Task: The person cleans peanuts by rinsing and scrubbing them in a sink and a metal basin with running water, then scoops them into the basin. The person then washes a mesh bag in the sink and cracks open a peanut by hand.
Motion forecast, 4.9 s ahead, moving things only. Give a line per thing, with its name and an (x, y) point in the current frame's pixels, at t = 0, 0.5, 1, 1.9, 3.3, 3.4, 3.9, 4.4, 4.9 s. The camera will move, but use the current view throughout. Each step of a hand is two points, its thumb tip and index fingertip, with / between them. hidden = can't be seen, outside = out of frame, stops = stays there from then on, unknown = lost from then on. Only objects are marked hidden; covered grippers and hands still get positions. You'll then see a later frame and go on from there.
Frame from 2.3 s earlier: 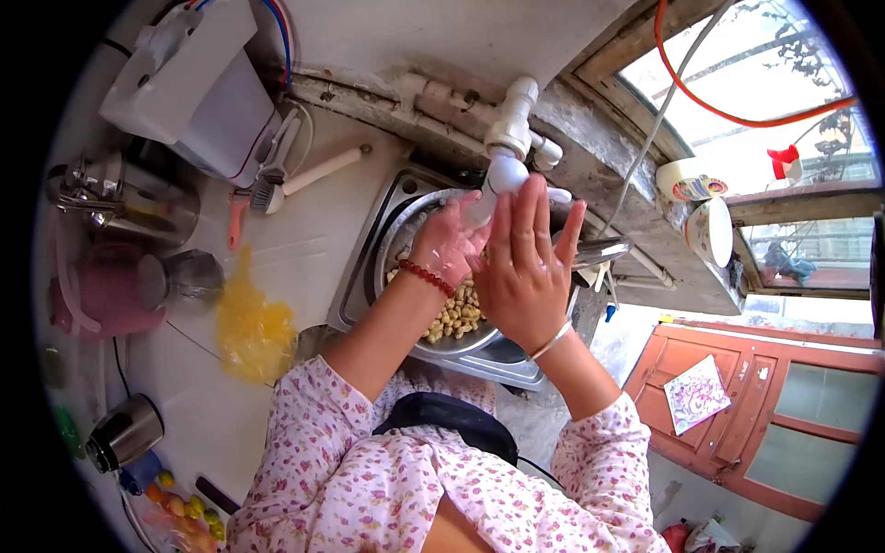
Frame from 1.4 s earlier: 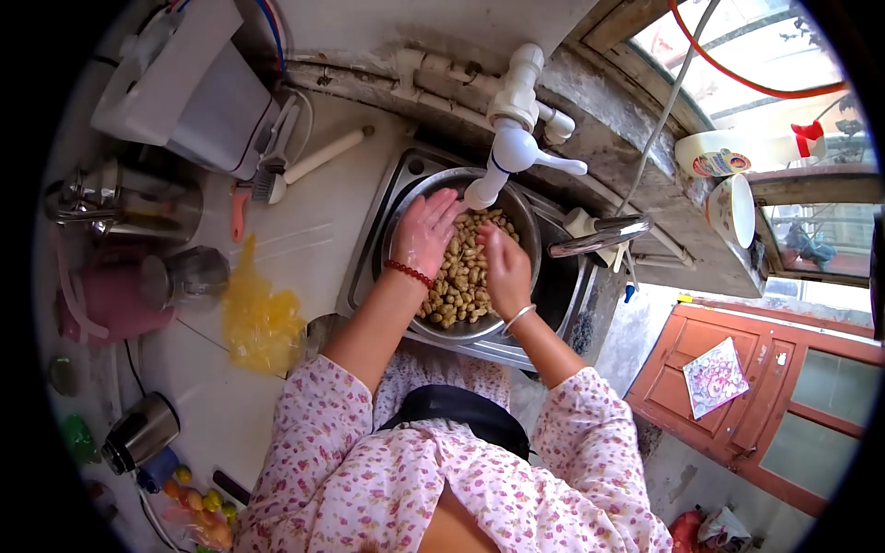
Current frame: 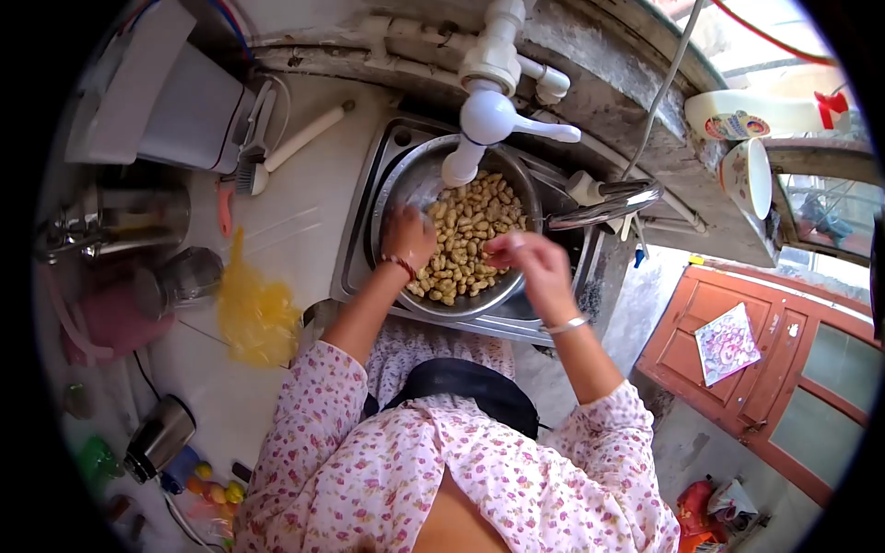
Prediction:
pile of peanuts in shells: (463, 238) (485, 218) (488, 211) (497, 234) (507, 241) (503, 236) (484, 232) (521, 230) (521, 239)
left hand: (432, 225)/(420, 203) (441, 259)/(440, 218) (442, 260)/(435, 231) (441, 266)/(451, 237) (464, 249)/(473, 215) (470, 226)/(473, 194) (466, 235)/(464, 216) (514, 218)/(518, 210) (492, 206)/(493, 189)
right hand: (514, 237)/(496, 245) (475, 260)/(472, 233) (464, 276)/(465, 234) (456, 280)/(469, 230) (534, 255)/(532, 262) stops

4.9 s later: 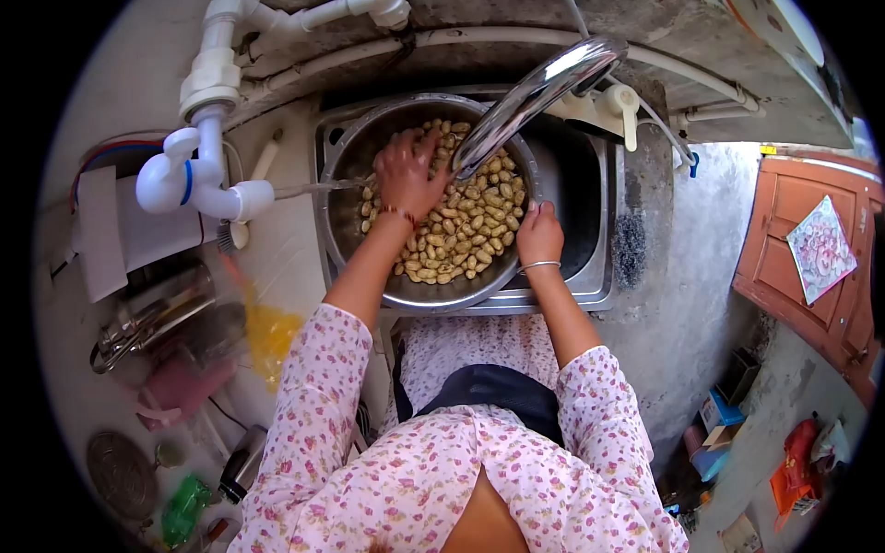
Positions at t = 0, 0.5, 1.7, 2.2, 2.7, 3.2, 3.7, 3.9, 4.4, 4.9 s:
round metal basin: (429, 202) (430, 202) (432, 200) (435, 202) (468, 229) (476, 234) (468, 237) (465, 238) (455, 235) (452, 237)
pile of peanuts in shells: (445, 206) (435, 211) (447, 207) (427, 201) (447, 232) stops
left hand: (446, 165)/(441, 145) (455, 208)/(450, 179) (442, 259)/(447, 216) (333, 208)/(327, 205) (361, 213)/(355, 198) (428, 217)/(406, 179) (437, 207)/(412, 164) stops
right hand: (532, 204)/(538, 209) (532, 204)/(538, 211) (524, 209)/(532, 211) (522, 215)/(523, 212) (562, 288)/(566, 280) (566, 303)/(572, 295) (550, 316)/(557, 310) (543, 314)/(549, 307) (518, 303)/(531, 294) (518, 308)/(529, 303)

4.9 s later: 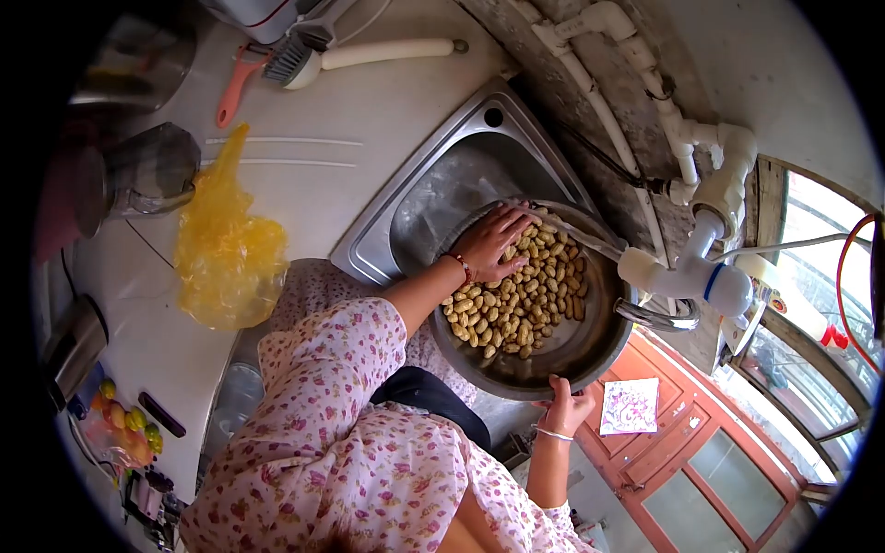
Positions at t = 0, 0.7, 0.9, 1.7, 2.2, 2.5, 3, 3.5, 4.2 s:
round metal basin: (532, 299) (541, 332) (541, 348) (516, 367) (505, 361) stops
pile of peanuts in shells: (519, 288) (524, 319) (520, 325) (508, 342) (500, 337) (503, 338) (506, 344) (507, 331) (503, 331)
yellow plastic bag: (230, 247) (230, 247) (230, 247) (230, 247) (230, 247) (230, 247) (230, 247) (256, 249) (490, 207)
left hand: (525, 258)/(529, 216) (537, 294)/(546, 248) unknown
right hand: (559, 376)/(560, 374) (563, 409)/(570, 403) (561, 424)/(568, 419) (507, 441)/(513, 438) (501, 439)/(507, 435) (502, 439)/(508, 434) (498, 431)/(499, 431) (501, 421)/(498, 420) (497, 430)/(495, 419)

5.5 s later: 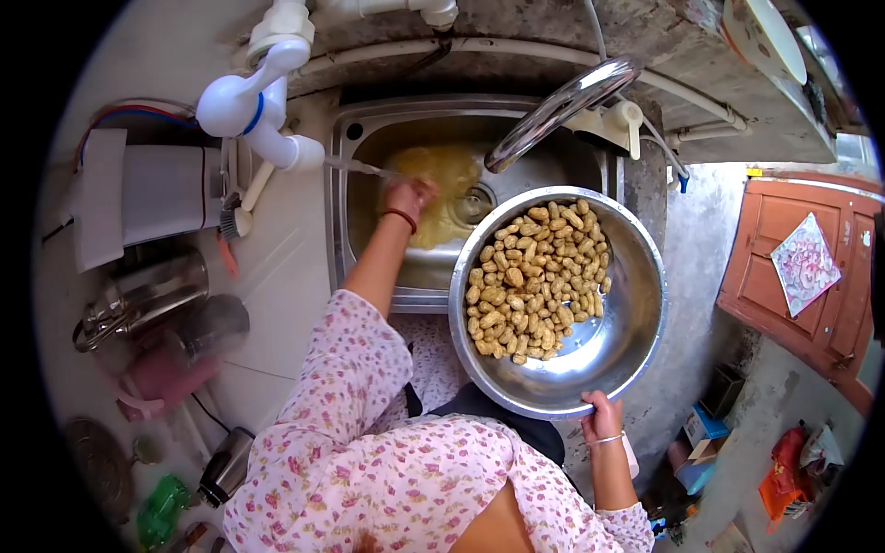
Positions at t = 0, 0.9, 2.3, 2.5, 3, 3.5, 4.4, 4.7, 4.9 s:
yellow plastic bag: (434, 194) (417, 219) (437, 190) (404, 156) (400, 173) (417, 180) (420, 189) (427, 186) (414, 180)
left hand: (416, 175)/(425, 176) (420, 196)/(417, 193) (402, 175)/(405, 182) (377, 180)/(395, 166) (354, 174)/(372, 148) (426, 188)/(417, 178) (429, 217)/(424, 182) (436, 198)/(433, 187) (415, 196)/(414, 193)

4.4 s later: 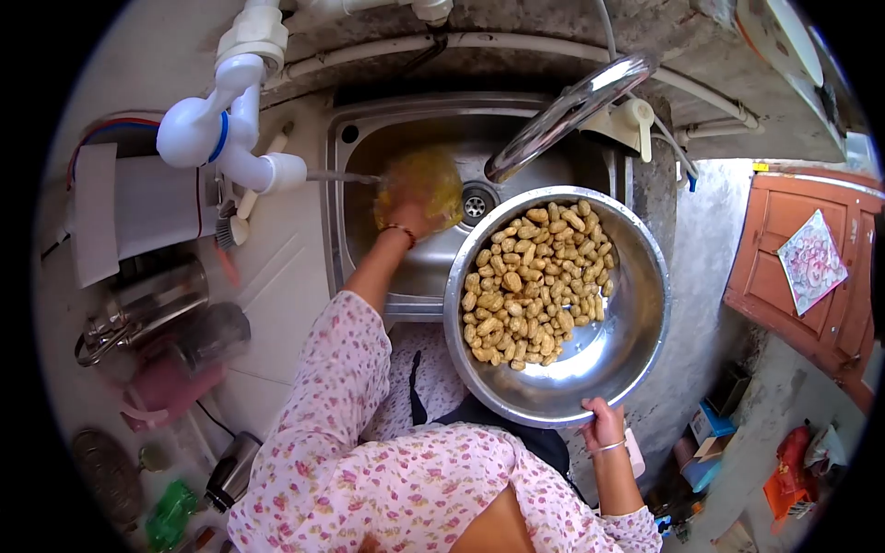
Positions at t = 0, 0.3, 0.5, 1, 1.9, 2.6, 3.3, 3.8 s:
yellow plastic bag: (422, 189) (429, 185) (416, 180) (446, 193) (433, 176) (419, 190) (438, 178) (418, 174)
left hand: (431, 218)/(426, 183) (438, 197)/(436, 186) (417, 196)/(416, 193) (425, 197)/(436, 178) (439, 208)/(435, 181) (433, 211)/(433, 178) (427, 199)/(425, 187) (400, 165)/(418, 164)

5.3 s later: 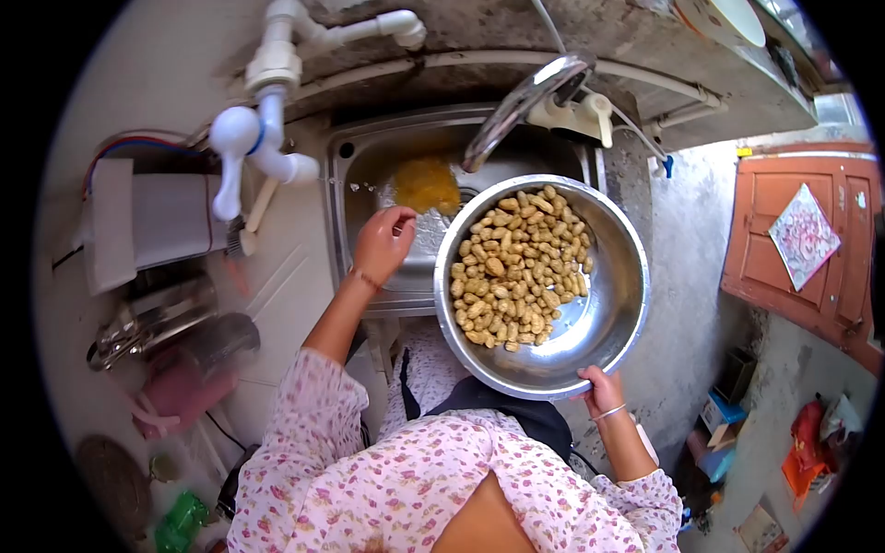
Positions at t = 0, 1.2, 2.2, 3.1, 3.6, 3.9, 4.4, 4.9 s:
pile of peanuts in shells: (519, 268) (520, 267) (516, 272) (500, 278) (503, 277) (506, 279) (502, 272) (518, 272)
yellow plastic bag: (426, 187) (375, 221) (430, 196) (406, 211) (394, 220) (390, 223) (451, 168) (451, 168)
left hand: (413, 225)/(406, 217) (343, 213)/(338, 203) (411, 196)/(407, 183) (357, 221)/(354, 217) (335, 222)/(337, 219) (337, 224)/(335, 220) (457, 222)/(447, 179) (462, 224)/(482, 191)
right hand: (583, 371)/(582, 356) (583, 371)/(581, 355) (601, 356)/(598, 347) (597, 341)/(597, 340) (600, 346)/(599, 344) (602, 346)/(601, 345) (599, 357)/(596, 352) (639, 332)/(646, 330)

